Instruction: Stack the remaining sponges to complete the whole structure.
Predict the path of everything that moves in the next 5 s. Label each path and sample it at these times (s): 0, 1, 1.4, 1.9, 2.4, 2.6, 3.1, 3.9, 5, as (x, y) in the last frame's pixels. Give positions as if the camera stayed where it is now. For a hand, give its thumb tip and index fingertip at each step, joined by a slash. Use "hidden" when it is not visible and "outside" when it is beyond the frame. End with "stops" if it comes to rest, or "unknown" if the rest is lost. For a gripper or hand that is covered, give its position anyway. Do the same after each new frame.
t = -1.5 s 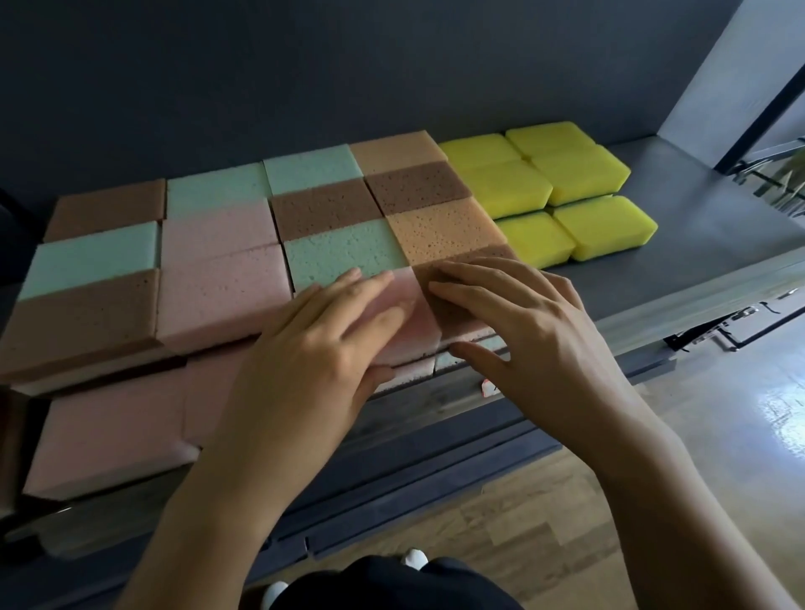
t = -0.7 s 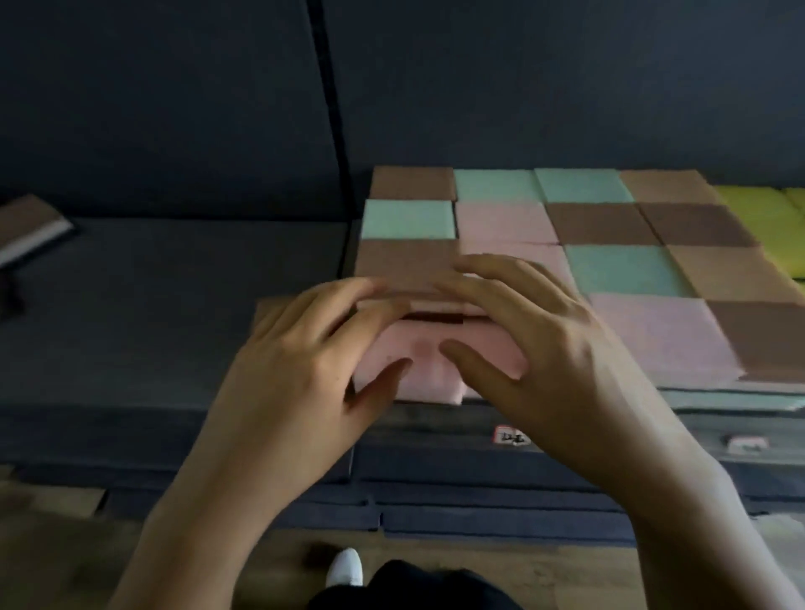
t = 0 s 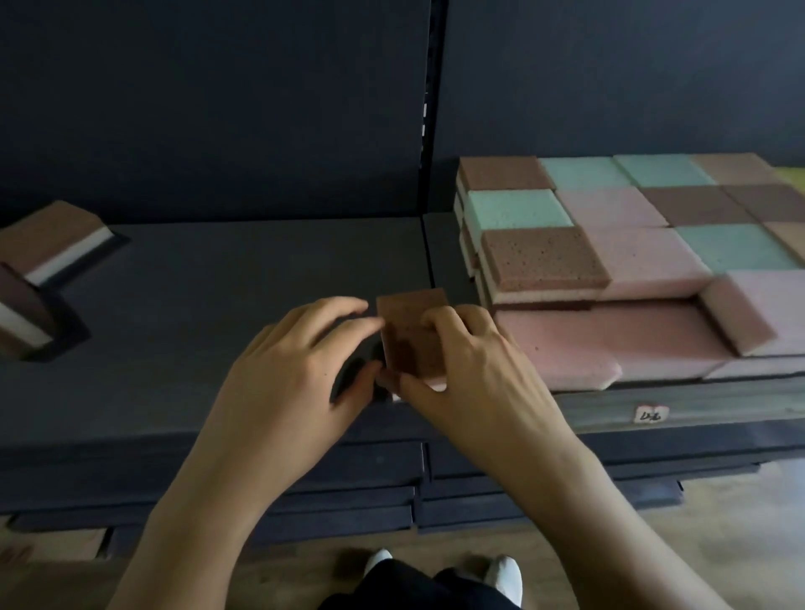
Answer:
brown layered sponge: (413, 337) (512, 333) (620, 317) (667, 311) (663, 324) (683, 326) (681, 319) stops
brown sponge with cream stripe: (23, 314) (23, 314) (23, 314) (23, 314) (23, 314) (23, 314) (23, 314) (23, 314) (10, 297)
left hand: (365, 373)/(376, 324) (541, 372)/(526, 286) (680, 359)/(642, 276) (733, 344)/(682, 271) (699, 355)/(666, 289) (711, 369)/(695, 290) (695, 367)/(695, 298) (74, 455)/(58, 398) (19, 317)/outside
right hand: (387, 374)/(420, 325) (570, 385)/(565, 309) (747, 363)/(754, 261) (767, 360)/(766, 274) (770, 357)/(763, 282) (751, 368)/(762, 283) (751, 367)/(753, 283) (159, 419)/(139, 348) (35, 253)/outside

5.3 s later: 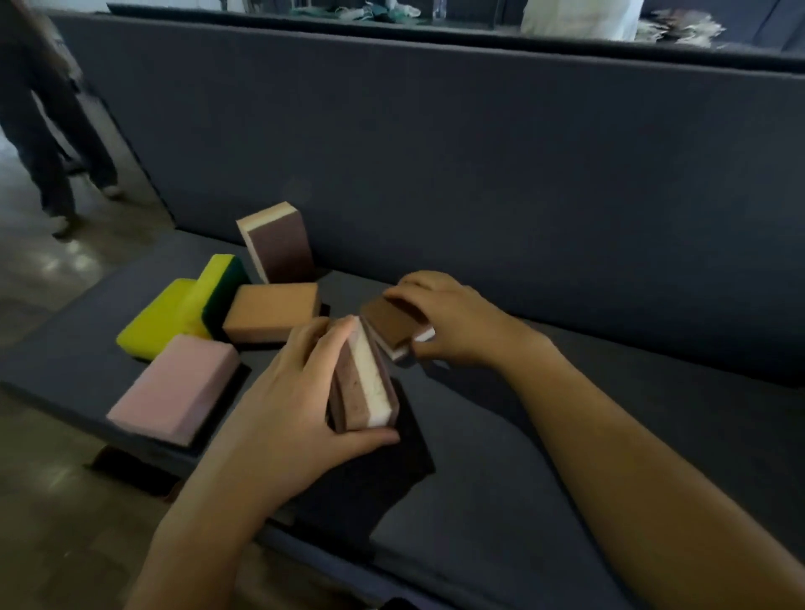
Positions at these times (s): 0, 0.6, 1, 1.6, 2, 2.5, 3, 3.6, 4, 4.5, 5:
brown sponge with cream stripe: (364, 377) (603, 506) outside outside outside hidden hidden outside outside outside outside
brown sponge with white layer: (398, 323) (737, 528) outside outside outside outside outside outside outside stops
left hand: (399, 440)/(358, 305) outside/(624, 419) outside outside outside outside outside outside outside outside outside
right hand: (406, 350)/(387, 287) (694, 565)/(746, 466) outside outside outside outside outside outside outside outside outside

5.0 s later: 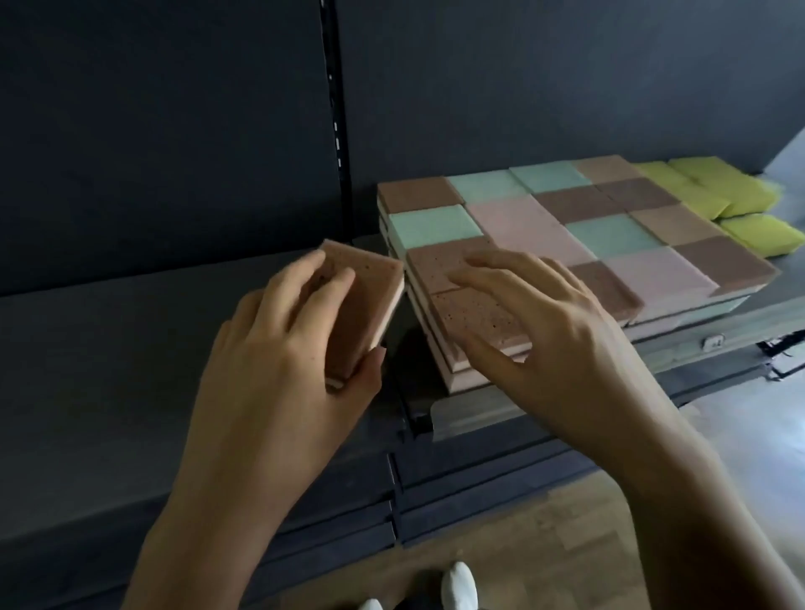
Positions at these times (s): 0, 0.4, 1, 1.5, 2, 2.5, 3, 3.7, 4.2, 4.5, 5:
brown sponge with cream stripe: (357, 309) (633, 303) outside outside outside outside outside (759, 273) (783, 269) stops
left hand: (376, 357)/(343, 273) (624, 352)/(611, 264) outside outside outside outside (763, 291)/(745, 251) (747, 294)/(742, 252) (768, 290)/(738, 252) (628, 367)/(594, 340) outside
right hand: (459, 328)/(460, 270) (680, 348)/(696, 288) outside outside outside outside outside/(797, 245) (762, 299)/(743, 261) outside/(778, 225) (673, 331)/(638, 292) outside

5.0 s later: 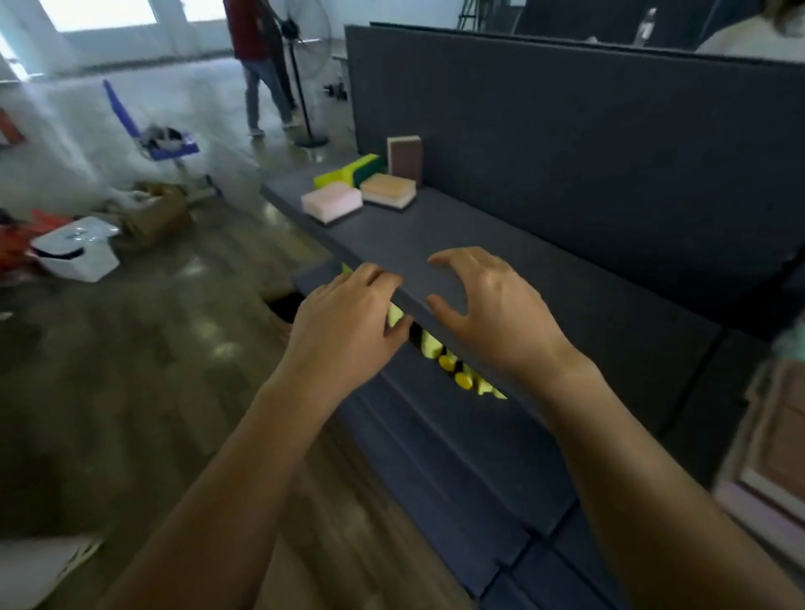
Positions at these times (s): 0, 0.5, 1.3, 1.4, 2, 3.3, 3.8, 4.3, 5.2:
pink sponge: (332, 201) (332, 201) (343, 192) (345, 191) (456, 226) hidden hidden hidden hidden
orange sponge: (389, 190) (389, 190) (383, 191) (389, 193) (525, 271) hidden hidden hidden hidden
left hand: (409, 316)/(399, 282) (353, 222)/(344, 199) (343, 194)/(338, 184) (343, 198)/(340, 185) (441, 242)/(466, 216) unknown
right hand: (432, 295)/(434, 256) (372, 202)/(373, 180) (369, 193)/(381, 176) (378, 194)/(389, 175) (488, 276)/(524, 240) unknown

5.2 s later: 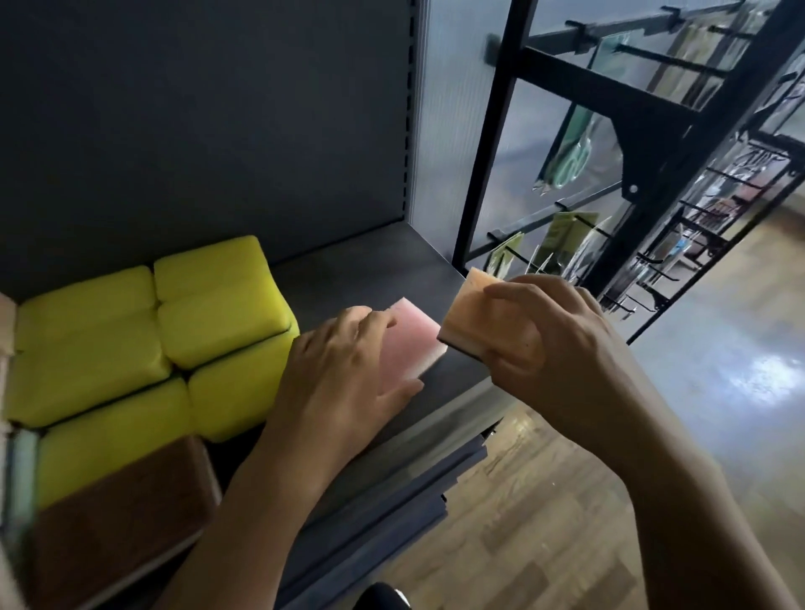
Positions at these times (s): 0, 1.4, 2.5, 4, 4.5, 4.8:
pink sponge: (405, 343) (384, 355) stops
orange sponge: (493, 322) (279, 440) (264, 451) (247, 505) stops
left hand: (423, 376)/(394, 314) (193, 535)/(184, 492) (178, 559)/(183, 496) outside (313, 439)/(303, 404) (345, 413)/(333, 382)
right hand: (483, 362)/(486, 290) (296, 484)/(248, 420) (277, 493)/(223, 439) outside (362, 403)/(348, 327) (394, 403)/(360, 323)

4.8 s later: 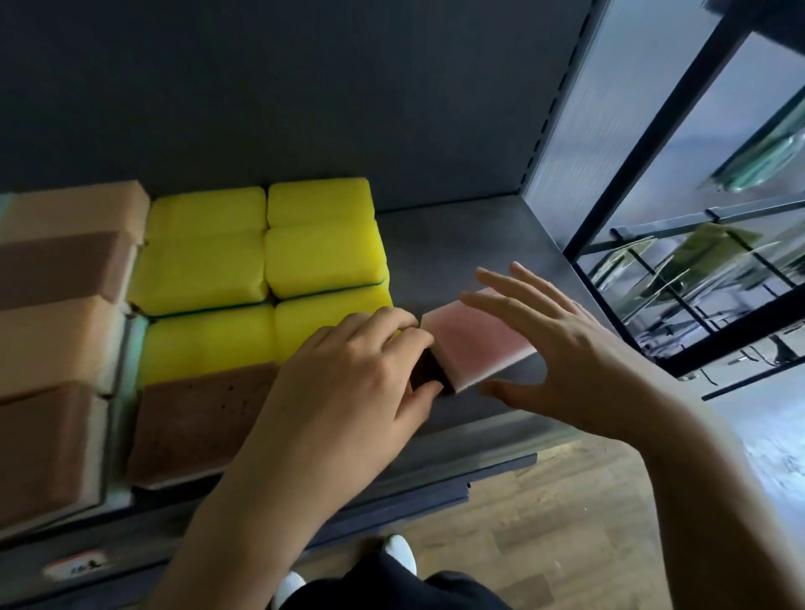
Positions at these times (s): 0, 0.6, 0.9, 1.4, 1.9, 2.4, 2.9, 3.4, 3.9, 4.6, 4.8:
pink sponge: (478, 337) (438, 320) (350, 374) (326, 384) (324, 390) (326, 388) (262, 418) hidden hidden hidden hidden
left hand: (430, 388)/(421, 351) (343, 399)/(334, 352) (276, 433)/(268, 386) (262, 474)/(255, 413) (265, 468)/(260, 412) (259, 467)/(258, 409) (122, 494)/(120, 432) unknown
right hand: (478, 391)/(460, 296) (425, 371)/(420, 268) (341, 426)/(334, 317) (326, 447)/(316, 330) (323, 460)/(313, 339) (337, 451)/(313, 333) (200, 449)/(185, 329) unknown

